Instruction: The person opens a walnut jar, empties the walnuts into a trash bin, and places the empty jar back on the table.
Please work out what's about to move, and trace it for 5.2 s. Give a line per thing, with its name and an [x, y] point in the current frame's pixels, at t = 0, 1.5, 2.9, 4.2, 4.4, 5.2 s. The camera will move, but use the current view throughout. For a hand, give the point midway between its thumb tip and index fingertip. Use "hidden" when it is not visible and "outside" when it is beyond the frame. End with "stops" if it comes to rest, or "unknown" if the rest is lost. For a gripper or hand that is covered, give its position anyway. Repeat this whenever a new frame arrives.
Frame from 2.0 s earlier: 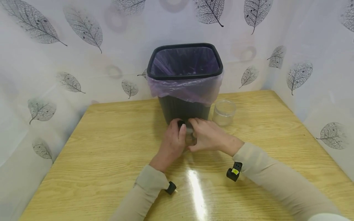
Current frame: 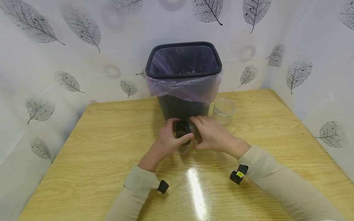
clear plastic jar: [195, 131] [198, 131] [197, 131] [204, 127] [205, 126] [212, 121]
black round jar lid: [184, 131] [186, 133] [179, 132] [157, 140] stops
bunch of walnuts: hidden hidden [193, 128] [202, 126] [203, 126] [210, 121]
left hand: [186, 127] [191, 132] [184, 129] [162, 137] [162, 137] [159, 137]
right hand: [191, 133] [194, 132] [197, 131] [204, 128] [206, 127] [213, 123]

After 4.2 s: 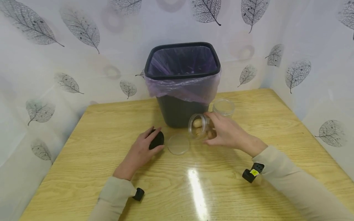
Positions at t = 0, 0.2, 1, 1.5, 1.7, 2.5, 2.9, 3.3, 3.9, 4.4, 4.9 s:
clear plastic jar: [203, 127] [204, 126] [211, 121] [217, 115] [220, 112] [227, 97] [230, 86] [234, 72] [232, 51] [221, 48] [219, 47]
bunch of walnuts: [201, 126] [202, 126] [209, 121] [216, 116] [218, 114] [226, 99] [229, 89] [233, 76] [231, 57] [222, 53] [222, 53]
left hand: [162, 137] [161, 138] [158, 138] [147, 116] [142, 107] [147, 67] [155, 57] [163, 50] [167, 50] [166, 54] unknown
right hand: [204, 128] [206, 127] [213, 123] [219, 118] [221, 115] [228, 99] [232, 90] [236, 76] [233, 56] [224, 47] [223, 45]

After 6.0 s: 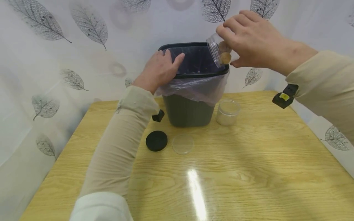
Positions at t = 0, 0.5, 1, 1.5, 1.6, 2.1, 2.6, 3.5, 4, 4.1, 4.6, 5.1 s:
clear plastic jar: [222, 48] [220, 48] [216, 52] [216, 54] [216, 54] [216, 52] [218, 48] [228, 47] [235, 45] [238, 46] [254, 52] [259, 69]
right hand: [229, 47] [229, 45] [224, 45] [222, 46] [223, 46] [224, 46] [227, 44] [231, 46] [238, 47] [240, 48] [252, 55] [257, 70]

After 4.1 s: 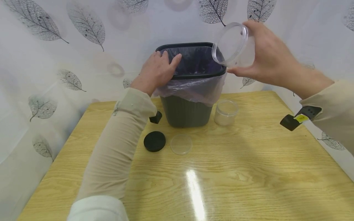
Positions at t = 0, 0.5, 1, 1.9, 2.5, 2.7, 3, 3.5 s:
clear plastic jar: [234, 45] [250, 52] [255, 69] [259, 94] [259, 104] [258, 107] [258, 110] hidden
right hand: [237, 48] [248, 55] [254, 70] [258, 90] [259, 100] [257, 103] [258, 106] unknown

